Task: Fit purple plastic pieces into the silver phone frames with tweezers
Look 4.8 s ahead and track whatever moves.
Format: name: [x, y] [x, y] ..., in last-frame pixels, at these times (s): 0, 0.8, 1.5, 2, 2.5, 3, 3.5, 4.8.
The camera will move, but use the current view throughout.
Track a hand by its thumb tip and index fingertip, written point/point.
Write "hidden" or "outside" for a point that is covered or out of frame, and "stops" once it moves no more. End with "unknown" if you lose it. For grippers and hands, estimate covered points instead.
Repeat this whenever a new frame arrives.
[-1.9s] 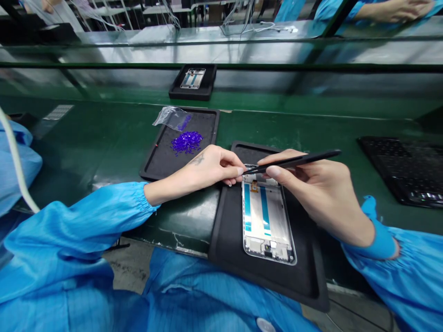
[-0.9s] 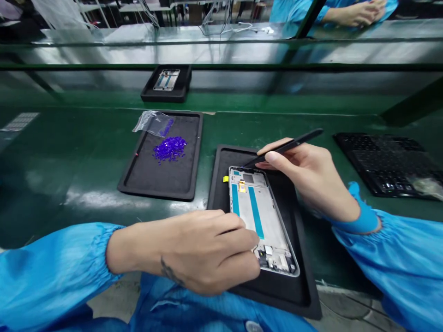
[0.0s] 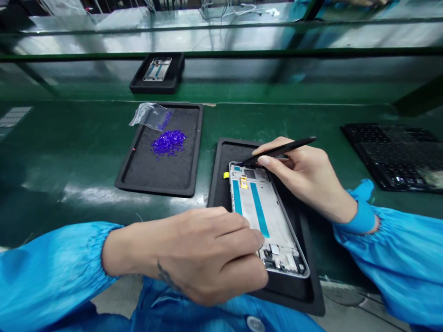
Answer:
black tweezers: [278, 151] [279, 146] [280, 146] [279, 148] [278, 151] [303, 128] [351, 103] hidden
silver phone frame: [265, 218] [261, 217] [262, 218] [262, 219] [264, 220] [257, 212] [254, 205] [79, 38]
black foam phone tray: [264, 224] [264, 224] [264, 224] [264, 224] [264, 224] [264, 224] [268, 221] [85, 46]
left hand: [256, 271]/[237, 266] [255, 270]/[239, 267] [254, 270]/[237, 270] [254, 270]/[237, 270] [254, 274]/[237, 269] [246, 258]/[232, 258] [245, 277]/[223, 269] unknown
right hand: [258, 158]/[252, 157] [259, 153]/[252, 161] [258, 150]/[253, 159] [258, 154]/[253, 161] [258, 157]/[251, 157] [279, 132]/[274, 133] [325, 99]/[314, 109] unknown

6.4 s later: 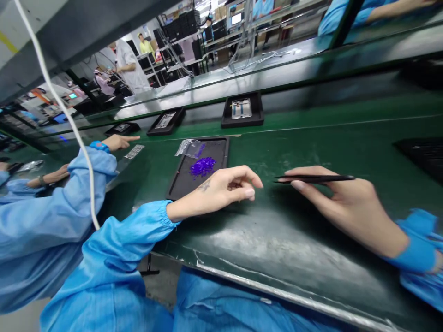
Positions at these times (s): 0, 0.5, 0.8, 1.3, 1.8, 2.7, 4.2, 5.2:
black tweezers: [315, 179] [315, 180] [322, 173] [320, 171] [326, 192] [305, 202] outside outside
silver phone frame: hidden hidden [442, 71] [442, 71] [442, 71] [442, 71] [442, 71] [300, 200]
black foam phone tray: hidden [441, 81] [441, 81] [441, 81] [441, 81] [441, 81] [441, 81] [293, 199]
left hand: [254, 191]/[253, 191] [252, 177]/[253, 182] [251, 175]/[252, 181] [252, 174]/[249, 184] [273, 197]/[259, 211] [280, 208]/[257, 223] [367, 123]/[381, 111] [249, 225]/[249, 225]
right hand: [292, 181]/[283, 176] [294, 181]/[285, 177] [297, 174]/[289, 176] [297, 171]/[289, 171] [294, 195]/[285, 193] [281, 208]/[275, 209] outside [433, 165]/[417, 156]

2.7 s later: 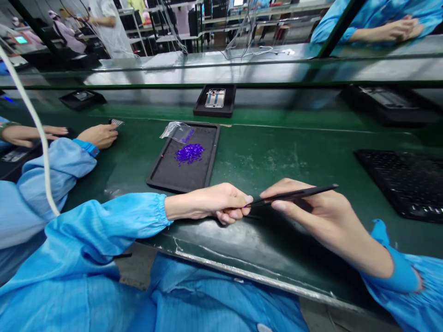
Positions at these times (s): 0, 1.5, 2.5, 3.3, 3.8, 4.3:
black tweezers: [292, 196] outside outside [289, 142] [273, 154] [272, 159]
silver phone frame: [384, 97] [384, 97] [267, 166] [262, 215] [264, 219] [263, 219]
black foam phone tray: [388, 104] [388, 104] [277, 191] [269, 228] stops
left hand: [270, 199]/[242, 212] [345, 129]/[358, 120] [232, 213]/[232, 213] [250, 249]/[245, 244] [253, 254]/[247, 253] [250, 251]/[247, 253]
right hand: [270, 199]/[262, 200] [436, 226]/[425, 216] [407, 171]/[397, 161] [269, 149]/[269, 151] [258, 161]/[258, 164] [256, 165]/[253, 167]

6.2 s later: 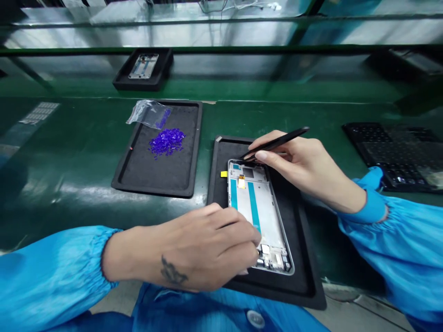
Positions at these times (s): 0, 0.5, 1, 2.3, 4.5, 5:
black tweezers: [275, 144] [321, 106] [400, 90] [307, 186] [307, 78] [276, 106]
silver phone frame: [258, 216] [239, 196] [233, 179] [114, 68] stops
black foam phone tray: [264, 219] [264, 221] [255, 206] [116, 74] stops
silver phone frame: hidden outside outside outside [332, 55] [302, 76]
black foam phone tray: hidden outside outside outside [330, 63] [302, 86]
left hand: [243, 258]/[241, 257] [241, 254]/[235, 242] [242, 267]/[226, 251] [237, 126]/[238, 120] [248, 246]/[257, 242] [245, 269]/[251, 252]
right hand: [253, 152]/[248, 151] [299, 106]/[291, 110] [371, 89]/[335, 98] [292, 186]/[287, 180] [299, 92]/[300, 82] [278, 114]/[277, 110]

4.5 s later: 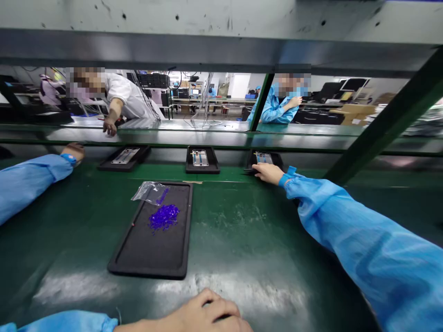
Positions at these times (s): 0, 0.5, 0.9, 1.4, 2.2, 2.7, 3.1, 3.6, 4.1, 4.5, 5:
black tweezers: [255, 169] [239, 188] outside outside [245, 222] [244, 223] [249, 213] [257, 201] [256, 211] [253, 213] [248, 221]
silver phone frame: [263, 160] [248, 173] [239, 252] [236, 277] [239, 290] stops
black foam phone tray: [264, 163] [250, 178] [244, 279] [249, 311] [246, 316] stops
small purple plastic piece: hidden hidden hidden hidden hidden hidden hidden [212, 248] [211, 244] [211, 241] [210, 237]
left hand: outside outside [218, 276]/[218, 270] [231, 330]/[232, 319] [145, 225]/[146, 227] [151, 224]/[151, 229] [159, 222]/[162, 228] [224, 237]/[216, 236] [210, 223]/[208, 229] [211, 225]/[209, 229] [212, 229]/[209, 237]
right hand: [253, 176]/[252, 170] [242, 193]/[240, 190] [232, 331]/outside outside [240, 211]/[232, 213] [239, 214]/[232, 217] [241, 208]/[232, 209] [240, 202]/[234, 196] [241, 209]/[231, 207] [238, 216]/[233, 210] [232, 227]/[228, 224]

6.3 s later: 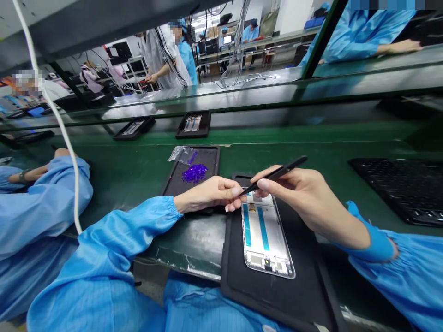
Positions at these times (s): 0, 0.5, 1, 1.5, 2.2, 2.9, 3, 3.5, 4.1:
black tweezers: [273, 175] [268, 173] [270, 172] [281, 166] [280, 171] [275, 178] [274, 179] [276, 175] [273, 175]
small purple plastic piece: [239, 195] [237, 193] [238, 192] [255, 178] hidden hidden hidden hidden hidden
left hand: [245, 190]/[241, 202] [245, 186]/[241, 200] [245, 186]/[240, 199] [260, 282]/[251, 261] [256, 267]/[260, 249] [258, 264]/[259, 247] stops
right hand: [255, 181]/[253, 184] [255, 175]/[254, 179] [254, 176]/[252, 180] [265, 168]/[265, 172] [262, 176]/[263, 178] [260, 182]/[257, 183] [259, 183]/[256, 183] [259, 180]/[257, 183] [257, 179]/[255, 185]

